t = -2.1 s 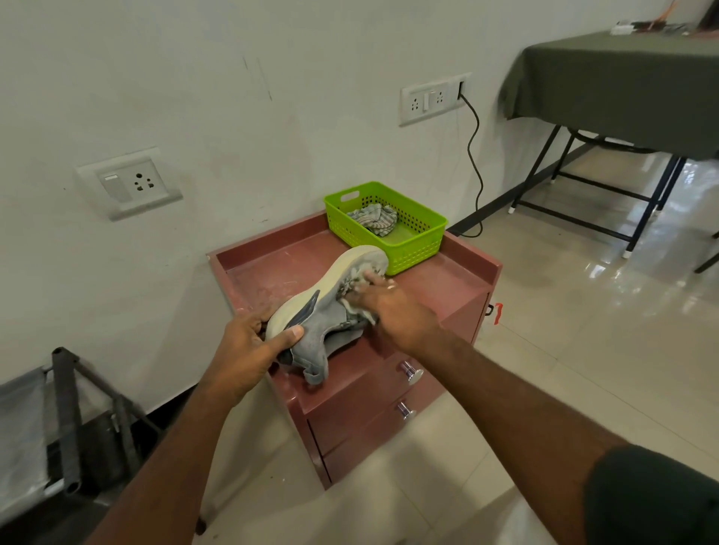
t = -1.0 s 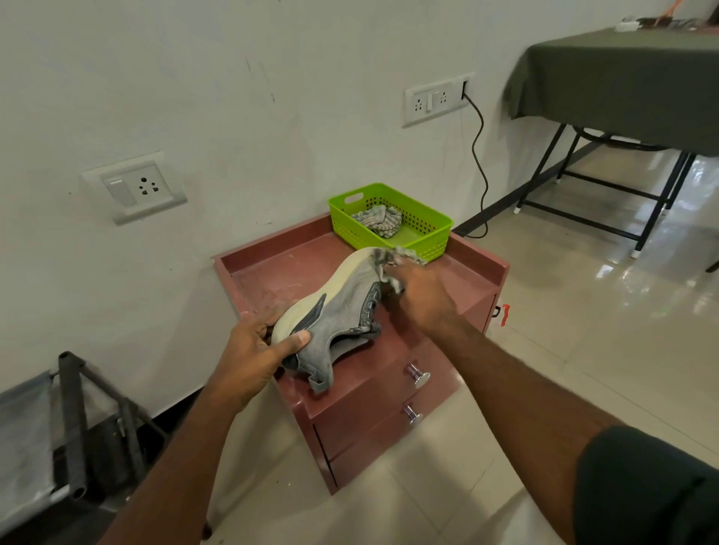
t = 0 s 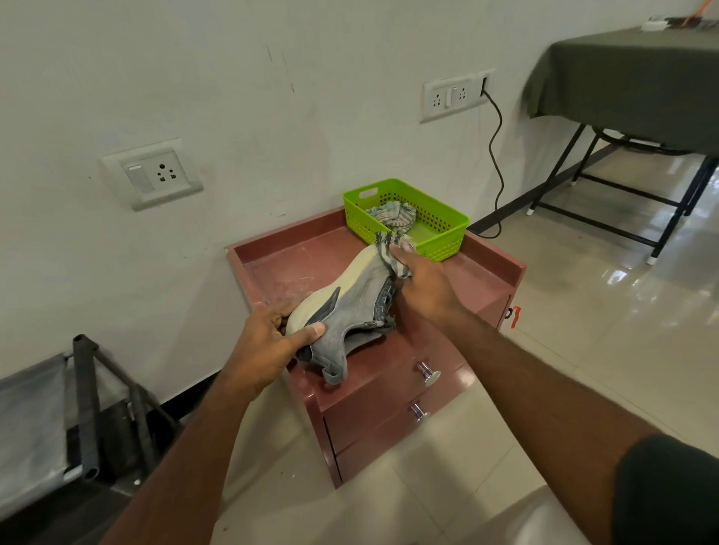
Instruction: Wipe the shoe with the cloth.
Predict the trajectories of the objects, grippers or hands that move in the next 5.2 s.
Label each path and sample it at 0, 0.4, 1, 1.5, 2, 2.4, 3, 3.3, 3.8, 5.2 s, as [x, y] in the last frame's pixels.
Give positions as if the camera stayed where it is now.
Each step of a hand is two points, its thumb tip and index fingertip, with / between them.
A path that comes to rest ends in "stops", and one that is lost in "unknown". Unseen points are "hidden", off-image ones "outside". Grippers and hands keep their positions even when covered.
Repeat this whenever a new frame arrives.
grey sneaker with cream sole: [346, 307] [344, 303] [342, 305] [344, 305] [344, 303] [343, 305] [341, 304] [335, 296] [322, 324] [333, 320]
checked cloth: [394, 253] [363, 299] [372, 299] [373, 303] [384, 250] [355, 261] [370, 273] [420, 271] [373, 284] [409, 299]
left hand: [322, 328]/[323, 299] [320, 325]/[322, 299] [321, 326]/[321, 299] [322, 325]/[321, 298] [322, 325]/[324, 298] [322, 326]/[321, 301] [321, 323]/[321, 296] [306, 311]/[308, 292] [251, 295]/[254, 304] [311, 330]/[258, 272]
right hand: [410, 281]/[394, 248] [400, 329]/[355, 305] [402, 315]/[372, 312] [405, 311]/[374, 310] [391, 281]/[371, 253] [393, 290]/[357, 267] [402, 309]/[359, 288] [441, 290]/[419, 269] [389, 311]/[358, 287] [427, 332]/[412, 295]

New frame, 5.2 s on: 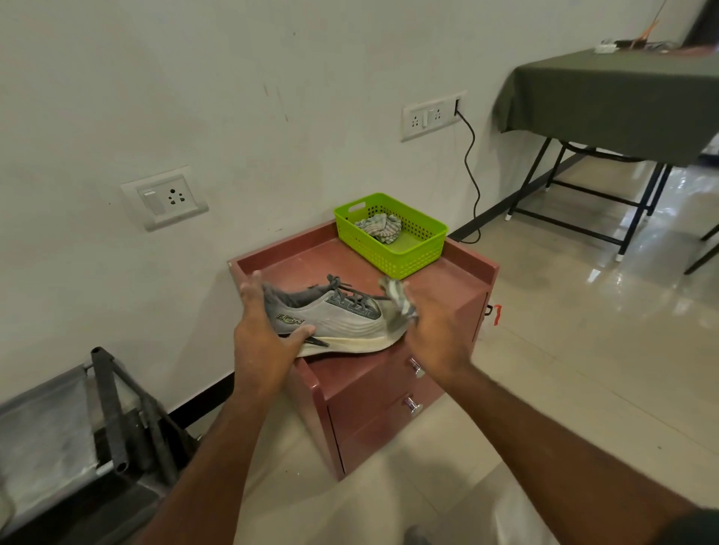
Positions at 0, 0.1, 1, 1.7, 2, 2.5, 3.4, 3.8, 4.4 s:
checked cloth: [398, 299] [394, 321] [429, 268] [391, 304] [403, 278] [399, 271] [382, 296] [385, 304] [384, 295]
left hand: [314, 330]/[267, 281] [313, 327]/[273, 295] [294, 323]/[276, 301] [297, 321]/[282, 295] stops
right hand: [415, 327]/[400, 296] [395, 352]/[374, 322] [422, 299]/[412, 275] [404, 315]/[385, 297] [415, 285]/[404, 267] [411, 274]/[404, 257] [400, 310]/[382, 292] [404, 317]/[380, 303] [403, 311]/[386, 294]

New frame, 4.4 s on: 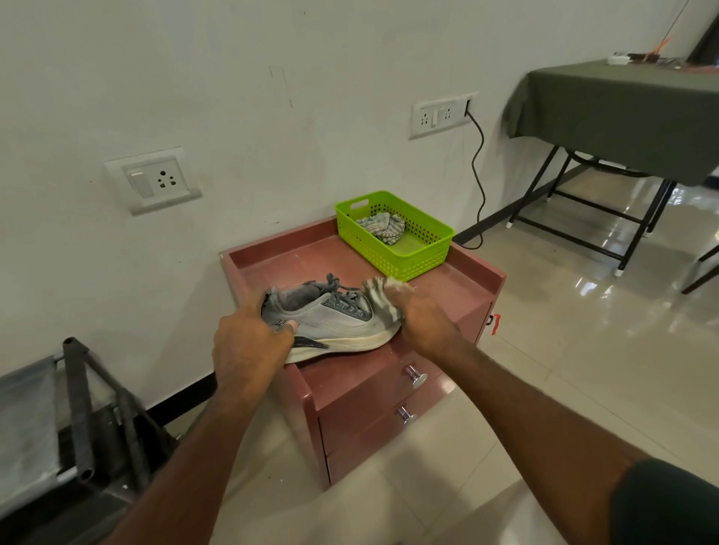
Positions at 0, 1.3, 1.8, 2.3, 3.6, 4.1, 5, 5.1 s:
checked cloth: [384, 298] [382, 298] [383, 301] [373, 300] [345, 311] [399, 300] [326, 319] [380, 308]
left hand: [294, 319]/[273, 288] [285, 313]/[272, 285] [282, 314]/[272, 289] [284, 315]/[273, 291] [283, 314]/[272, 294] [287, 313]/[274, 295] [280, 307]/[274, 290] [282, 309]/[274, 290]
right hand: [404, 316]/[386, 297] [401, 301]/[388, 288] [401, 300]/[379, 291] [403, 307]/[378, 297] [350, 329]/[335, 316] [418, 317]/[396, 292] [359, 350]/[329, 312] [396, 332]/[371, 304]

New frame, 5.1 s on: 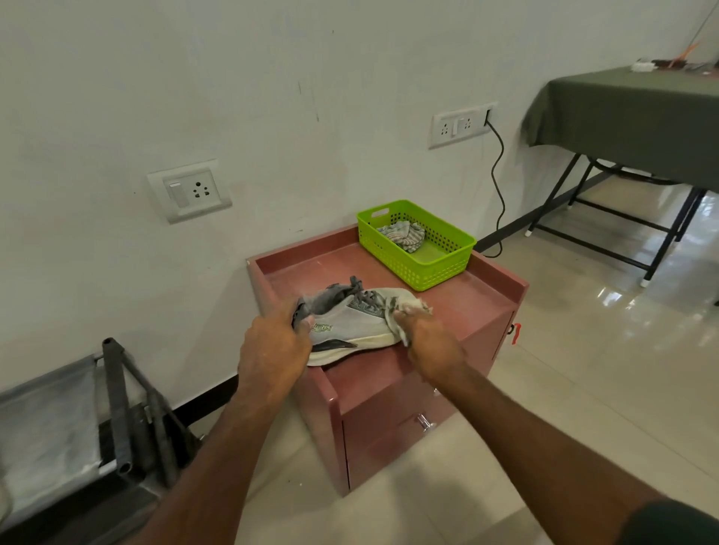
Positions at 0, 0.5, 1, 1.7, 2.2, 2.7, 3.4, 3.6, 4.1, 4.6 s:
grey sneaker with cream sole: [355, 323] [352, 326] [353, 324] [354, 321] [353, 320] [351, 303] [329, 297] [330, 290] [322, 303] [339, 287]
checked cloth: [403, 315] [386, 321] [398, 317] [422, 300] [431, 267] [329, 339] [352, 301] [307, 340] [433, 266] [382, 295]
left hand: [311, 313]/[303, 295] [310, 314]/[302, 297] [313, 313]/[299, 297] [316, 313]/[302, 300] [315, 312]/[303, 301] [308, 309]/[300, 309] [290, 293]/[282, 309] [275, 296]/[274, 316] [271, 304]/[267, 321] [308, 286]/[299, 301]
right hand: [419, 338]/[394, 310] [415, 342]/[385, 313] [425, 325]/[393, 325] [427, 318]/[410, 297] [443, 297]/[436, 260] [335, 387]/[318, 336] [357, 334]/[341, 291] [337, 373]/[297, 345] [435, 283]/[434, 256] [393, 295]/[381, 286]

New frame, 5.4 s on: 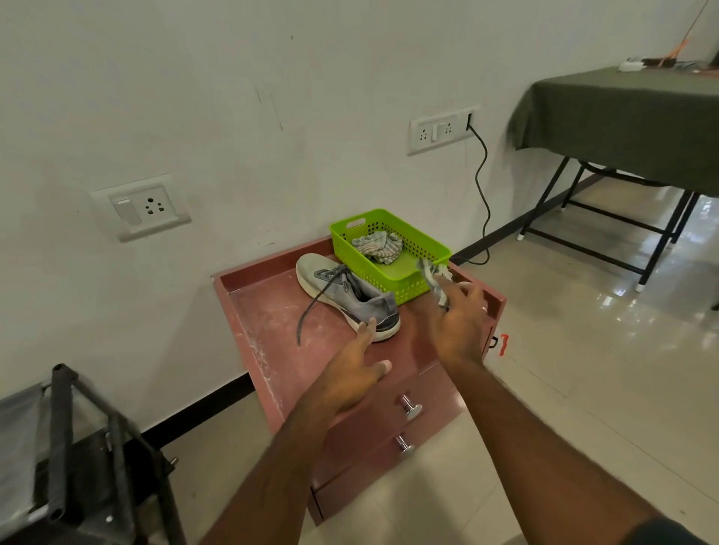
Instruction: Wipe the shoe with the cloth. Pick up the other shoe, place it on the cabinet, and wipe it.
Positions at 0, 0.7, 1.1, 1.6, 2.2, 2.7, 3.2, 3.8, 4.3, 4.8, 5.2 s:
checked cloth: [436, 281] [419, 322] [419, 322] [419, 322] [419, 322] [417, 320] [414, 313] [331, 305] [304, 345] [334, 310] [302, 360]
grey sneaker with cream sole: outside outside outside outside [86, 406] [284, 327] [303, 332] [279, 336] [291, 331] [293, 341] [293, 329]
left hand: [387, 365]/[373, 319] [173, 421]/[174, 438] outside outside [58, 442]/[29, 463] [276, 364]/[265, 355] [305, 371]/[290, 380] [259, 358]/[247, 385] [263, 375]/[270, 390] [267, 372]/[262, 388] [256, 375]/[266, 376]
right hand: [438, 304]/[433, 280] [260, 389]/[245, 376] [16, 515]/outside outside [150, 445]/[132, 416] [407, 349]/[405, 331] [420, 315]/[422, 317] [331, 325]/[326, 296] [315, 387]/[283, 367] [339, 328]/[327, 299] [332, 394]/[286, 373]

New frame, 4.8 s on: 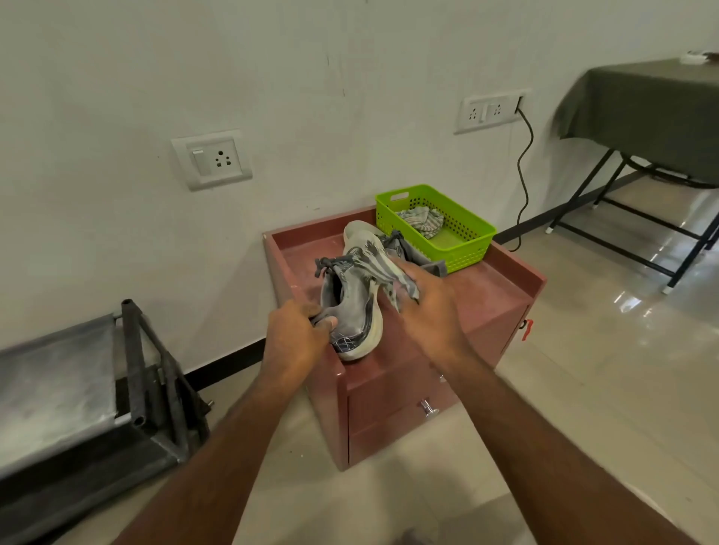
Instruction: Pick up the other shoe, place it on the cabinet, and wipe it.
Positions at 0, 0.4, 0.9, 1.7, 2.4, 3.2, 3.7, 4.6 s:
checked cloth: [384, 273] [350, 312] [374, 287] [343, 317] [340, 315] [380, 319] [350, 293] [397, 315]
grey sneaker with cream sole: [352, 294] [350, 284] [337, 289] [337, 282] [335, 282] [353, 290] [353, 285] [344, 288]
left hand: [331, 317]/[326, 331] [318, 321]/[327, 322] [316, 326]/[315, 336] [318, 322]/[315, 343] [313, 328]/[323, 337] [323, 324]/[324, 334] [333, 318]/[333, 334] [322, 314]/[320, 333]
right hand: [400, 284]/[391, 257] [388, 343]/[348, 320] [393, 318]/[362, 295] [382, 328]/[354, 302] [374, 332]/[346, 311] [420, 325]/[379, 316] [379, 324]/[344, 295] [424, 329]/[389, 309]

